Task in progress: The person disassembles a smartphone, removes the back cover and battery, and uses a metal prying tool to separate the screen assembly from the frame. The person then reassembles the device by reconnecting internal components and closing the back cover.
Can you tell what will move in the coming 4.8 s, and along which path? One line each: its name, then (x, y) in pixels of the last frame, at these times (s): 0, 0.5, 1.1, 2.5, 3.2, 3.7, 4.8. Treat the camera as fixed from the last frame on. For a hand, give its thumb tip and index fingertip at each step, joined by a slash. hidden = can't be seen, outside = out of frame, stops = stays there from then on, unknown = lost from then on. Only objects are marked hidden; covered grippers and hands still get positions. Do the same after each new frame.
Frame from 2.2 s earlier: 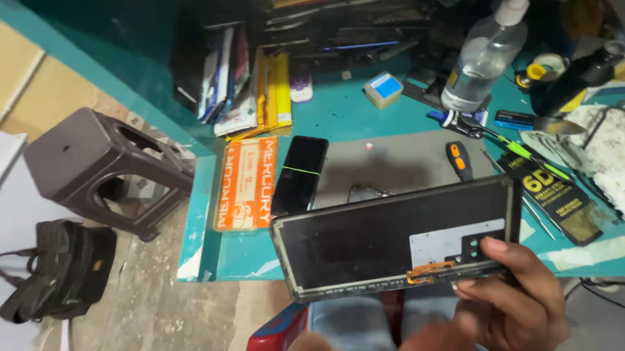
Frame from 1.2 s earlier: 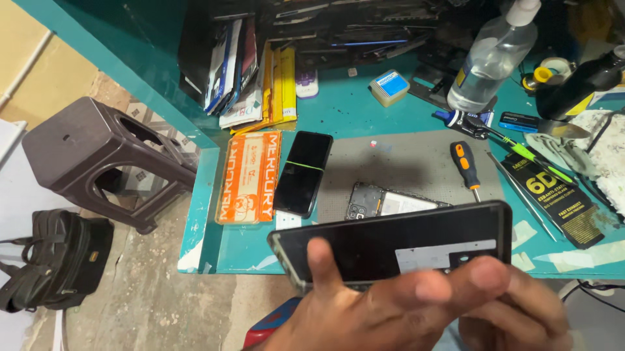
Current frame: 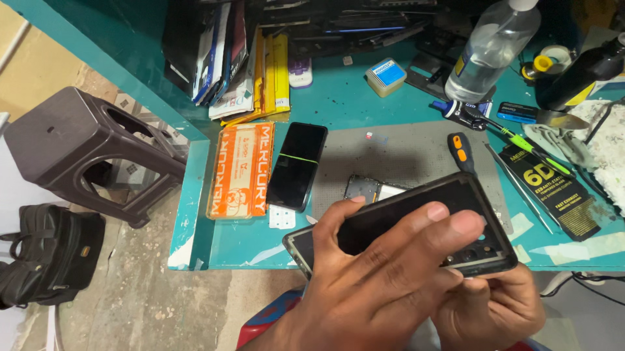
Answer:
black phone back cover: (400, 237) (403, 241) (396, 255) (395, 223) (397, 224) (404, 241) (402, 231)
left hand: (446, 294)/(453, 275) (453, 293)/(444, 286) (442, 286)/(494, 266) (415, 279)/(421, 258) (414, 279)/(418, 251) (410, 290)/(414, 260) (408, 284)/(411, 257)
right hand: (475, 280)/(464, 262) (476, 278)/(467, 251) (475, 260)/(466, 241) (444, 246)/(445, 248) (436, 251)/(442, 241) (429, 260)/(460, 175) (426, 257)/(445, 184)

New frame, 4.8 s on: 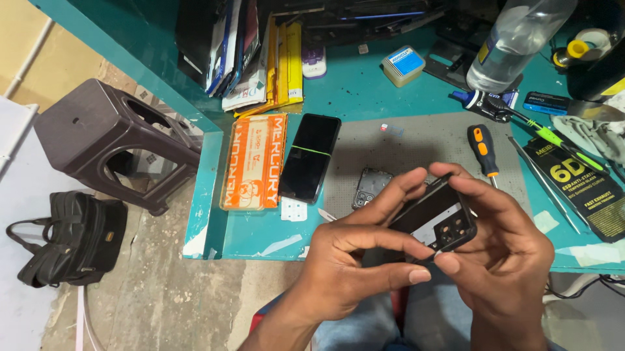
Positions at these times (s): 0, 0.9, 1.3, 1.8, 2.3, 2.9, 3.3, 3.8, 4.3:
black phone back cover: (415, 226) (417, 238) (409, 229) (406, 228) (390, 218) (392, 236) (389, 254) (401, 262) (385, 235)
left hand: (419, 281)/(424, 253) (433, 290)/(432, 268) (426, 285)/(427, 256) (425, 280)/(429, 254) (422, 261)/(426, 245) (419, 269)/(436, 246) (425, 282)/(460, 253) (428, 276)/(457, 251) (417, 258)/(429, 238)
right hand: (439, 254)/(462, 179) (452, 259)/(455, 187) (485, 262)/(464, 182) (445, 257)/(451, 247) (451, 265)/(457, 261) (459, 249)/(461, 258) (460, 245)/(453, 228) (455, 240)/(447, 226) (448, 237)/(447, 230)

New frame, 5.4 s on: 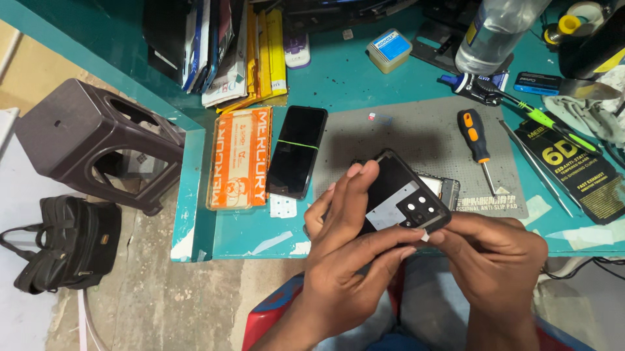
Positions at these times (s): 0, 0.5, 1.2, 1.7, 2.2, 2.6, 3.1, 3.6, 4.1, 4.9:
black phone back cover: (391, 207) (388, 208) (356, 207) (330, 237) (342, 252) (353, 285) (354, 288) (359, 292) (351, 287) (353, 290)
left hand: (409, 252)/(415, 230) (403, 247)/(410, 228) (379, 248)/(383, 227) (361, 265)/(366, 247) (355, 282)/(322, 212) (362, 281)/(357, 266) (362, 282)/(361, 268) (362, 285)/(358, 273) (360, 284)/(362, 272) (363, 291)/(366, 269)
right hand: (435, 227)/(436, 217) (425, 232)/(431, 223) (396, 259)/(400, 230) (372, 268)/(369, 253) (387, 266)/(386, 251) (389, 268)/(389, 248) (385, 259)/(389, 248) (391, 265)/(395, 255) (497, 288)/(503, 289) outside

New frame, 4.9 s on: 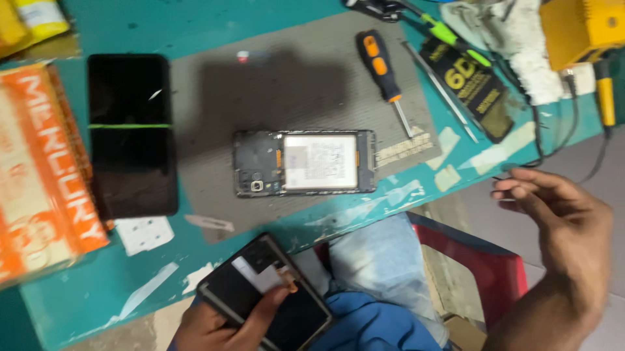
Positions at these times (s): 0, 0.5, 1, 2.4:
black phone back cover: (266, 297) (251, 296) outside outside
left hand: (279, 292)/(274, 262) (261, 290)/(242, 263) outside outside/(12, 349)
right hand: (519, 193)/(518, 176) (489, 201)/(496, 195) (216, 278)/(204, 256) (235, 263)/(235, 247)

